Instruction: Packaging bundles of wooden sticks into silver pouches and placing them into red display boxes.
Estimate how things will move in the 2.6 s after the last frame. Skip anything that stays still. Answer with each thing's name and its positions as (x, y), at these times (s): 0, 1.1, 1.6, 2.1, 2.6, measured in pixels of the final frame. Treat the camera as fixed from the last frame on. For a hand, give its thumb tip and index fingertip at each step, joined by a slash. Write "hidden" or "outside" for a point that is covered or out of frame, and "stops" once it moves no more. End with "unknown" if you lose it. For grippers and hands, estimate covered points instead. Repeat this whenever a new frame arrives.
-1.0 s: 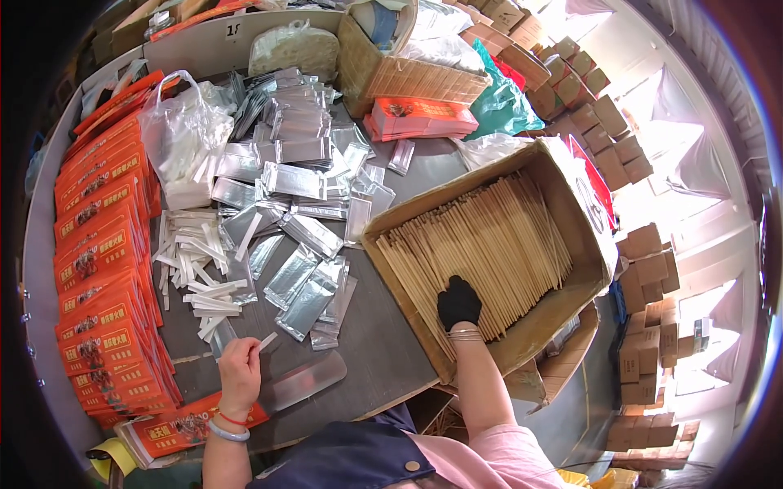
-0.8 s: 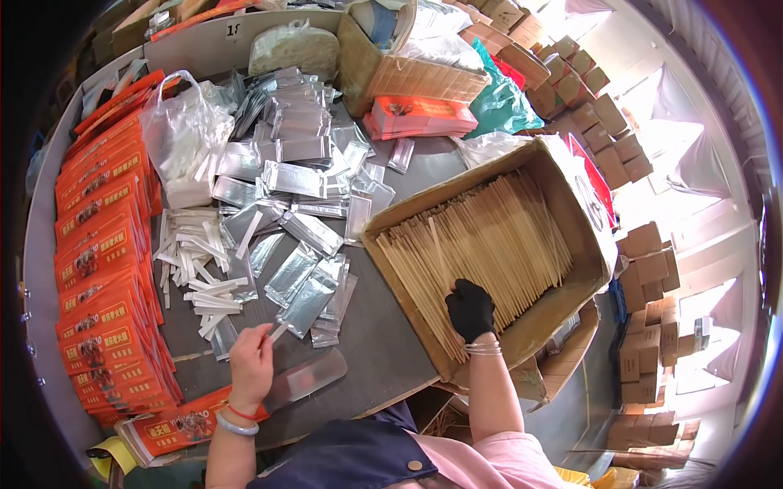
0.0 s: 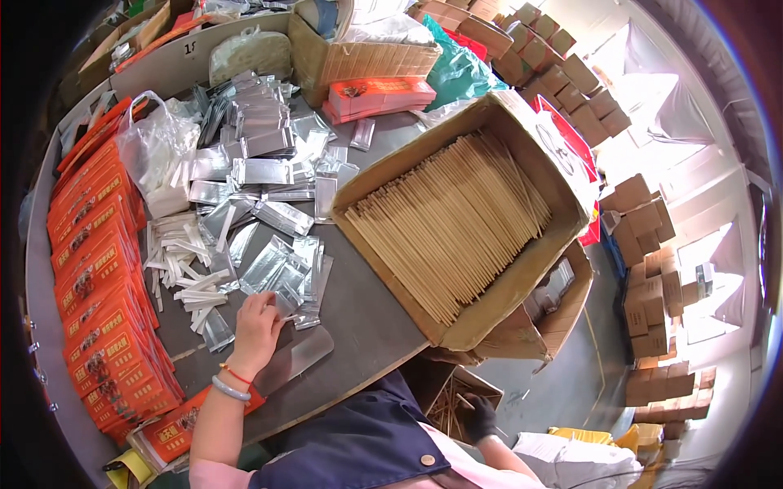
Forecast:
small white paper packet: (288, 319) (271, 325) (298, 353) stops
silver pouch: (288, 297) (270, 314) (294, 361) (300, 358) (292, 366)
pair of wooden chopsticks: hidden hidden (390, 250) (309, 316) (302, 352)
left hand: (279, 324)/(275, 316) (270, 333)/(258, 309) (288, 361)/(281, 355) (290, 379)/(276, 349) (293, 391)/(265, 357)
right hand: (459, 405)/(461, 398) (418, 296)/(429, 289) (418, 288)/(427, 282) (376, 312)/(368, 300) (340, 336)/(335, 326)

